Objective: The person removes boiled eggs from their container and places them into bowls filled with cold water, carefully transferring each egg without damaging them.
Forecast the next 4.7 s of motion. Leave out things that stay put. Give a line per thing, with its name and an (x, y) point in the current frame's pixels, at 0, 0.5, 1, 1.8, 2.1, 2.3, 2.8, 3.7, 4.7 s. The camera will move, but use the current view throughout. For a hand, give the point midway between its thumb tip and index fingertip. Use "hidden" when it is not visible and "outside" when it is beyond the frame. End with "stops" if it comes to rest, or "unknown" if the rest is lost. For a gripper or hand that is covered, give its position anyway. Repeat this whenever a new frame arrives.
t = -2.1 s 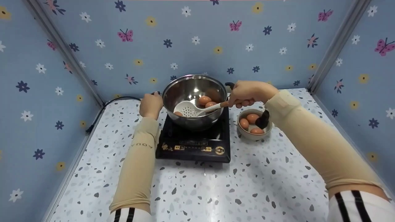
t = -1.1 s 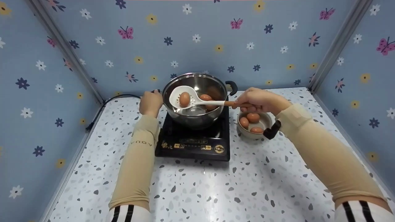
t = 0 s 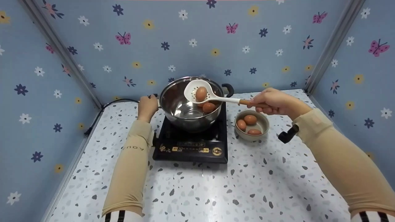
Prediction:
white slotted spoon with wooden handle: (221, 99) (231, 97) (238, 95) (253, 94) (258, 94) (262, 94) (270, 97) (275, 112) (278, 124)
brown egg: (201, 94) (211, 91) (219, 88) (235, 86) (239, 85) (243, 86) (252, 89) (253, 105) (251, 118)
right hand: (245, 102) (255, 102) (263, 101) (278, 101) (284, 101) (288, 102) (295, 105) (300, 119) (304, 130)

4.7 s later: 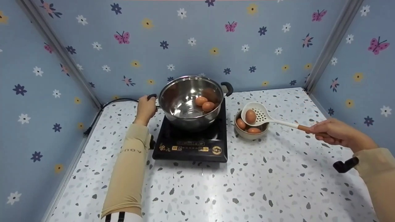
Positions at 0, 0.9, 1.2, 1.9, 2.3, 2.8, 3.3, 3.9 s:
white slotted spoon with wooden handle: (277, 122) (284, 117) (288, 113) (282, 96) (274, 81) (255, 75) (239, 76) (230, 81)
brown egg: (251, 117) (254, 124) stops
right hand: (304, 128) (311, 122) (313, 120) (308, 106) (298, 93) (282, 85) (265, 82) (252, 82)

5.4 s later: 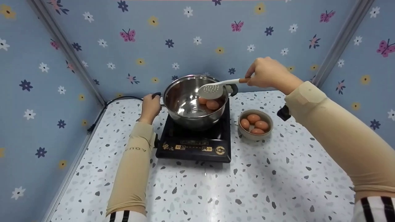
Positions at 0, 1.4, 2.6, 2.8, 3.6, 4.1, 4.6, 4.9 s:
white slotted spoon with wooden handle: (226, 83) (217, 106) (212, 104) (212, 102) (220, 98) (233, 95) (250, 92) (258, 91)
brown egg: (212, 105) hidden (185, 102) (185, 98) (195, 92) (213, 88) (233, 84) (241, 83)
right hand: (242, 80) (239, 91) (236, 100) (236, 101) (246, 99) (259, 100) (276, 97) (283, 97)

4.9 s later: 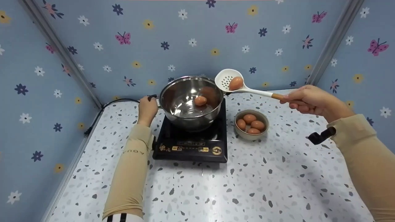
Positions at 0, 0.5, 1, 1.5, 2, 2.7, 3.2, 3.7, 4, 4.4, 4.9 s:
white slotted spoon with wooden handle: (252, 91) (262, 92) (269, 99) (271, 109) (274, 119) (278, 120) (282, 113) (280, 97) (277, 88) (265, 81) (247, 81)
brown egg: (236, 84) (247, 84) (254, 91) (254, 103) (252, 113) (246, 120) (244, 125) stops
right hand: (277, 96) (287, 98) (294, 104) (296, 115) (300, 125) (305, 125) (309, 120) (306, 109) (301, 102) (290, 95) (271, 93)

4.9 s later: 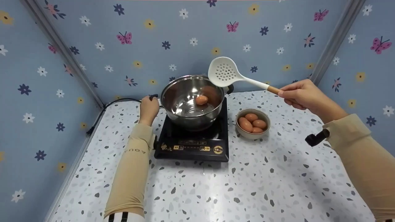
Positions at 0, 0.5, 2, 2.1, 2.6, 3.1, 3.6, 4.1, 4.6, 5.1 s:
white slotted spoon with wooden handle: (248, 80) (238, 80) (223, 83) (222, 83) (218, 85) (217, 92) (212, 99) (210, 105) (206, 108) (207, 104)
brown egg: (201, 100) (201, 100) (201, 100) (201, 100) (199, 100) (195, 110) (192, 115) (189, 114) (179, 113) (182, 107)
right hand: (272, 92) (260, 89) (237, 88) (237, 87) (232, 89) (232, 93) (232, 94) (233, 96) (229, 100) (232, 100)

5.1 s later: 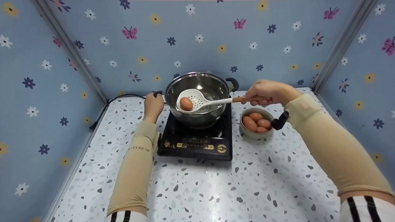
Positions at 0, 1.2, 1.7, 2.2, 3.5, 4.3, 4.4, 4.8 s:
white slotted spoon with wooden handle: (212, 102) (242, 95) (253, 94) (268, 94) (284, 114) (287, 115) (288, 114) (290, 110)
brown egg: (186, 104) (213, 90) (224, 88) (238, 87) (254, 110) (257, 117) stops
right hand: (238, 98) (269, 98) (282, 99) (298, 101) (313, 122) (314, 124) (316, 123) (312, 120)

